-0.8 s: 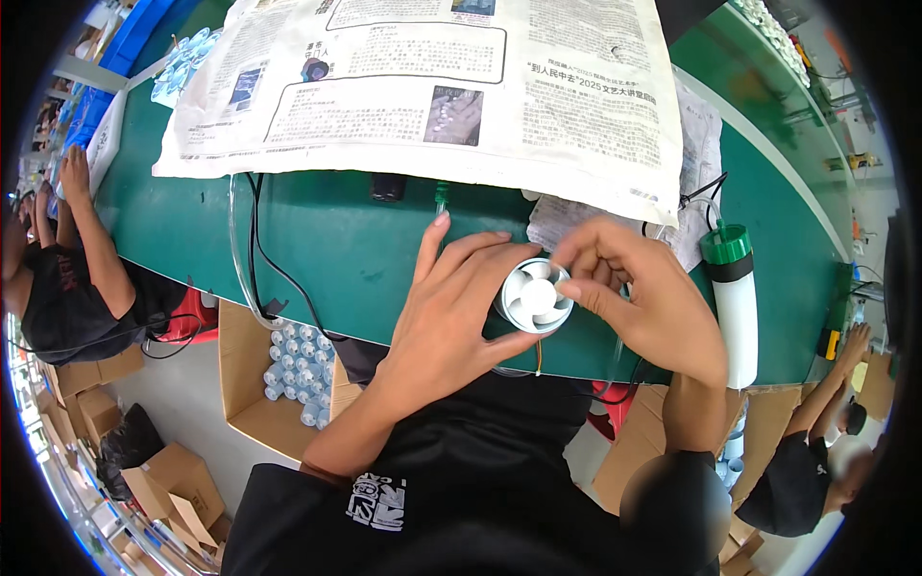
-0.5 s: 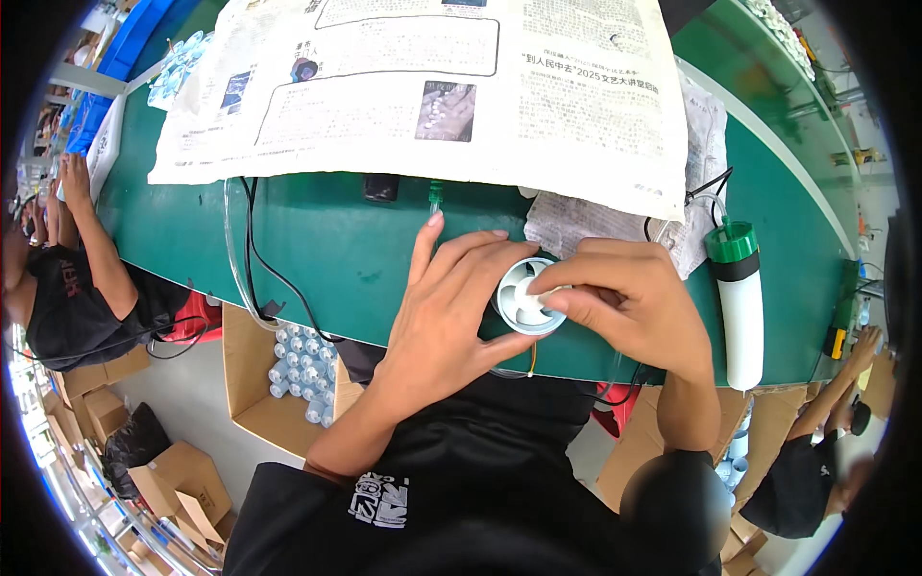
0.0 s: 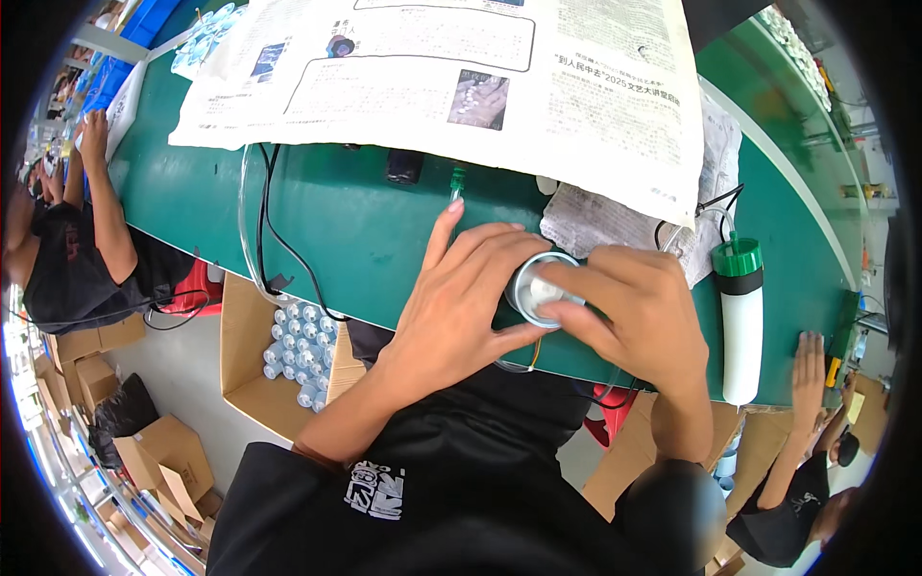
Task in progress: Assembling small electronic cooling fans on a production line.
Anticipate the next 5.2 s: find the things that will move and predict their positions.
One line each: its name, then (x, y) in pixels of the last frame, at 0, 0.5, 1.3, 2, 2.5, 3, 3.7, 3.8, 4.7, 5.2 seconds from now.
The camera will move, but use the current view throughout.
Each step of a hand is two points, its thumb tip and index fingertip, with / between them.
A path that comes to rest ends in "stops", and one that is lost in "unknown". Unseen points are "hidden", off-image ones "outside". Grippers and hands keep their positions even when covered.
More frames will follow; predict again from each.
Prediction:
light blue fan housing: (546, 291) (538, 294) (143, 138) (147, 127) (147, 127) (147, 127) hidden hidden hidden hidden
light blue fan housing: hidden (808, 346) (808, 346) (826, 345) (836, 344) (546, 366) (571, 324) (575, 312) (589, 314) (589, 313)
white glue dispenser bottle with green cap: (740, 321) (740, 321) (740, 321) (740, 321) (740, 321) (740, 321) (831, 358) (836, 337) (745, 310) (741, 315)
left hand: (537, 323)/(545, 250) (531, 329)/(545, 283) (170, 131)/(133, 141) (148, 140)/(141, 143) (140, 194)/(140, 184) (559, 378)/(580, 283) (543, 351)/(574, 273) (549, 343)/(567, 266) (563, 337)/(572, 265) (563, 336)/(572, 264)
right hand: (561, 304)/(577, 293) (653, 227)/(667, 268) (621, 238)/(630, 271) (826, 301)/(826, 307) (820, 349)/(845, 335) (587, 392)/(569, 338) (857, 369)/(877, 310) unknown

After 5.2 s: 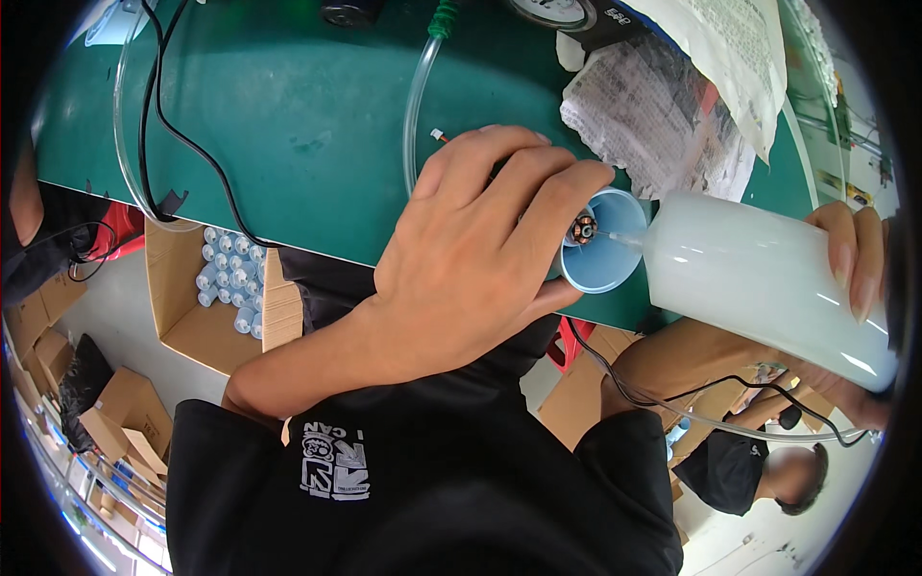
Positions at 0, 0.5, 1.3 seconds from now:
white glue dispenser bottle with green cap: (771, 285) (770, 296) (817, 350)

